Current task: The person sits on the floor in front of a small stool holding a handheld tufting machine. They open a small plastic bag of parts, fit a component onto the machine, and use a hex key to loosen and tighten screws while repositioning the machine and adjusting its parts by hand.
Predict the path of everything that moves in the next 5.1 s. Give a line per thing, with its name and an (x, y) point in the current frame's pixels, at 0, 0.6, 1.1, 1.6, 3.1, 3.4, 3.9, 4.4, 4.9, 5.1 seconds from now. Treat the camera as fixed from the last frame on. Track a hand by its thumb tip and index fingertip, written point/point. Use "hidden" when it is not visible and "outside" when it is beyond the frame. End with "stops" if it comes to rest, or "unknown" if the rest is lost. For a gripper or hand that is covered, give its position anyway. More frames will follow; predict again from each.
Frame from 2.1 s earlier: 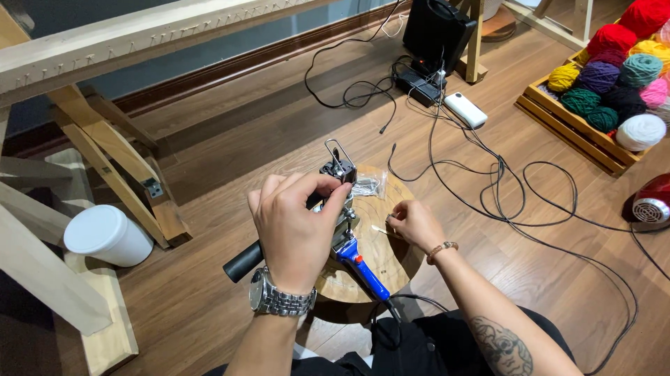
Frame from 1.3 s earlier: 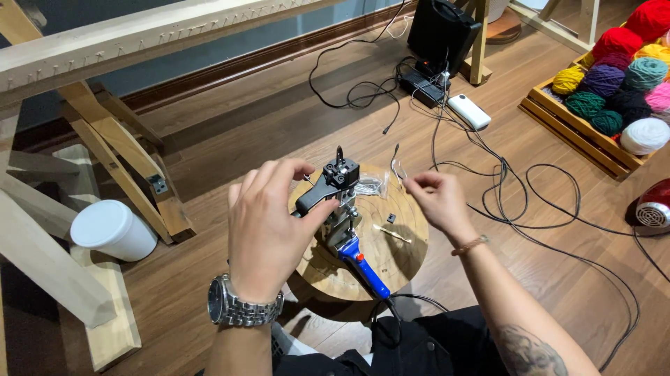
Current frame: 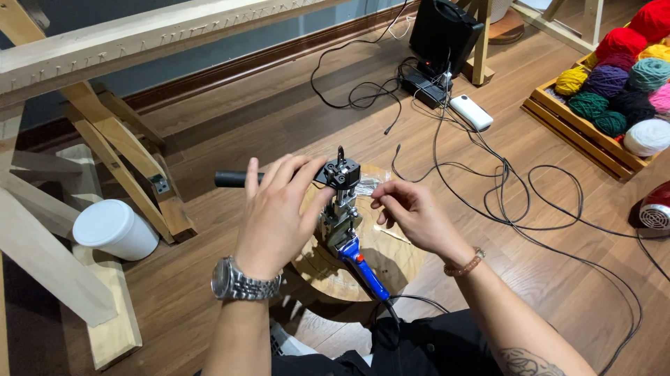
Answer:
tufting machine with blue handle: (339, 219) (339, 214) (345, 220) (350, 226) (351, 230) (352, 230) (352, 230) (351, 231) stops
left hand: (332, 192)/(325, 159) (348, 195)/(330, 164) (354, 213)/(342, 176) (357, 230)/(347, 189) (374, 226)/(357, 184) (376, 225)/(358, 186) (373, 225)/(358, 186) (369, 231)/(358, 186) (366, 230)/(351, 186) (366, 227)/(350, 187)
right hand: (383, 200)/(371, 194) (341, 268)/(368, 234) (374, 246)/(369, 233) (380, 254)/(373, 240) (387, 216)/(397, 214) (383, 218)/(392, 215) (382, 219)/(395, 220) (386, 215)/(408, 232) (385, 217)/(401, 229) (390, 226)/(401, 233)

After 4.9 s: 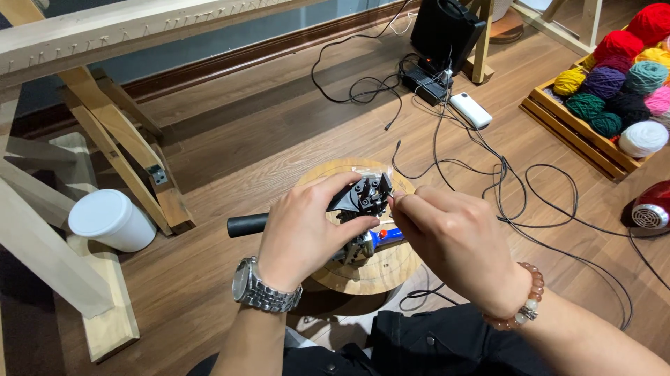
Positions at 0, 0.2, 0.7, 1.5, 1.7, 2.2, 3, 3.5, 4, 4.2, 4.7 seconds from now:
black hex key: (392, 195) (393, 195) (393, 199) (389, 206) (394, 206) (399, 173) (394, 182) stops
left hand: (376, 220)/(361, 177) (376, 217)/(360, 177) (386, 213)/(363, 178) (379, 212)/(364, 176) (386, 213)/(365, 179) (386, 212)/(366, 178) (385, 211)/(367, 176) (391, 209)/(368, 176) (383, 208)/(370, 180) (377, 211)/(368, 176) (381, 213)/(371, 178)
right hand: (396, 207)/(412, 219) (400, 216)/(411, 223) (398, 220)/(410, 229) (390, 222)/(402, 229) (405, 208)/(403, 206) (402, 178)/(390, 155) (387, 189)/(382, 173) (395, 188)/(388, 171) stops

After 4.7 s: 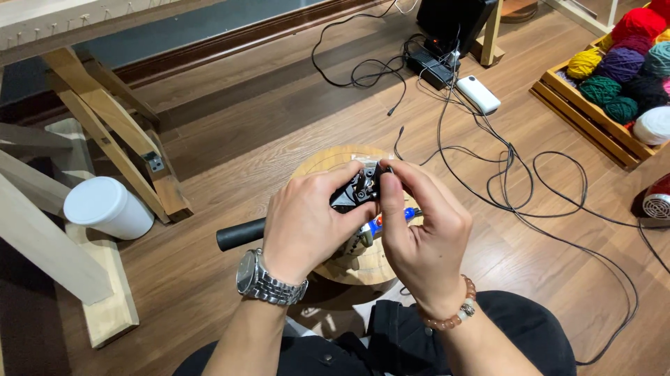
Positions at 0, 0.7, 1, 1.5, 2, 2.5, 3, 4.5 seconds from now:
black hex key: (385, 170) hidden hidden hidden hidden (403, 175) (403, 196) (392, 194)
left hand: (376, 206)/(366, 168) (360, 245)/(322, 214) (362, 243)/(325, 203) (352, 245)/(325, 202) (358, 245)/(331, 203) (355, 242)/(333, 201) (349, 232)/(337, 190) (350, 232)/(330, 201)
right hand: (388, 182)/(385, 166) (391, 169)/(371, 163) (389, 166)/(367, 164) (378, 179)/(367, 170) (397, 174)/(375, 169) (394, 170)/(380, 173) (415, 213)/(403, 209) (396, 209)/(417, 240)

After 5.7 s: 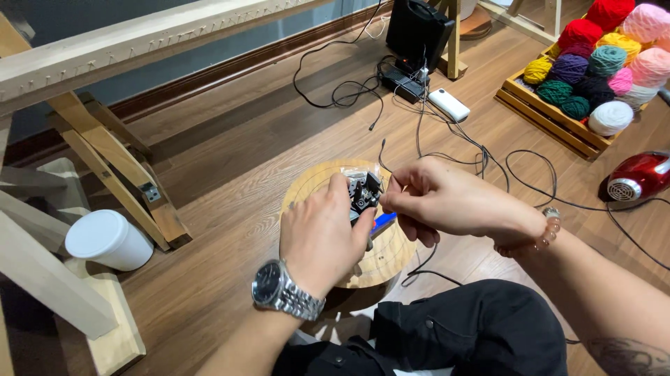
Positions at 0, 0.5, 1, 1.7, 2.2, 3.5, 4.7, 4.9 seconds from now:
tufting machine with blue handle: (359, 212) (361, 225) (366, 223) (369, 223) (362, 224) (360, 224) (359, 216) (360, 216)
left hand: (373, 206)/(344, 204) (389, 213)/(348, 197) (391, 215)/(371, 197) (388, 217)/(369, 192) (387, 219)/(367, 196) (369, 237)/(379, 201) (359, 232)/(372, 189) (360, 231)/(375, 193)
right hand: (377, 201)/(399, 222) (401, 199)/(411, 219) (401, 205)/(410, 225) (400, 203)/(399, 222) (394, 201)/(409, 231) (394, 216)/(406, 220) (407, 189)/(386, 177) (407, 191)/(384, 176)

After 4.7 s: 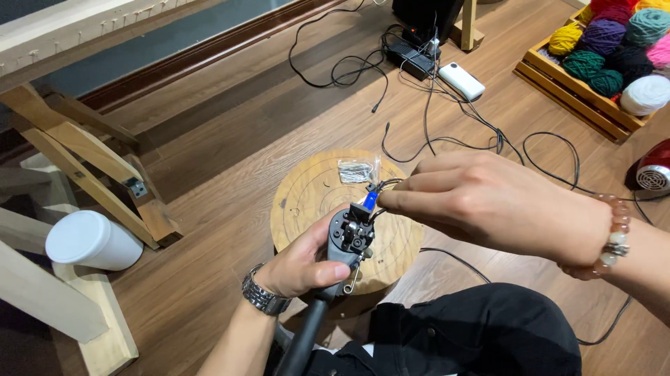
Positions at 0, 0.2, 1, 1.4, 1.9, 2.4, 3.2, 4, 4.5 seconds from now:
tufting machine with blue handle: (349, 242) (350, 242) (346, 247) (348, 241) (348, 244) (349, 241) (347, 250) (340, 255) (346, 235)
black hex key: (377, 212) (378, 217) (375, 246) (369, 244) (370, 245) (372, 234) (370, 225) hidden hidden
left hand: (345, 269)/(366, 204) (347, 266)/(370, 208) (343, 273)/(371, 217) (344, 265)/(372, 212) (346, 262)/(370, 215) (351, 266)/(374, 207) (345, 278)/(373, 218) (330, 293)/(368, 244) (327, 260)/(371, 227)
right hand: (406, 220)/(379, 201) (405, 225)/(376, 202) (376, 264)/(400, 273) (374, 262)/(406, 271) (368, 258)/(402, 276) (393, 260)/(413, 261) (396, 218)/(378, 203) (386, 175)/(388, 171) (386, 170)/(393, 170)

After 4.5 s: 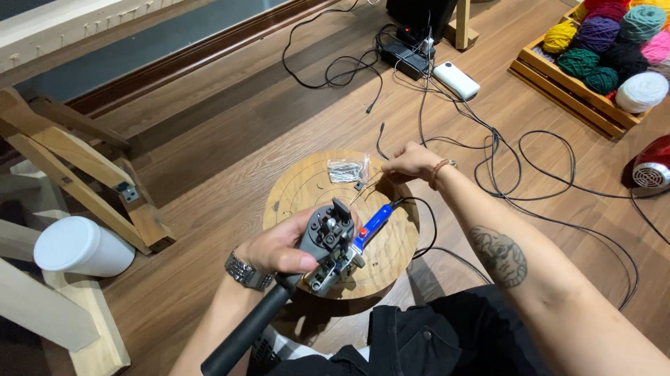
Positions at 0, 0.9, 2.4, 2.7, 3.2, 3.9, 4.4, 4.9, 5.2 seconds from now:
tufting machine with blue handle: (333, 242) (340, 244) (336, 276) (339, 269) (339, 269) (340, 269) (338, 271) (342, 281) (345, 279)
left hand: (313, 269)/(359, 233) (327, 262)/(372, 226) (352, 281)/(342, 204) (352, 269)/(339, 211) (353, 267)/(340, 214) (355, 266)/(338, 223) (351, 263)/(340, 228) (362, 259)/(344, 203) (361, 243)/(367, 222)
right hand: (379, 172)/(387, 172) (361, 158)/(362, 163) (360, 228)/(349, 220) (368, 239)/(350, 227) (360, 227)/(355, 216) (363, 249)/(367, 234) (362, 246)/(353, 237) (373, 246)/(354, 227) (371, 242)/(339, 230)

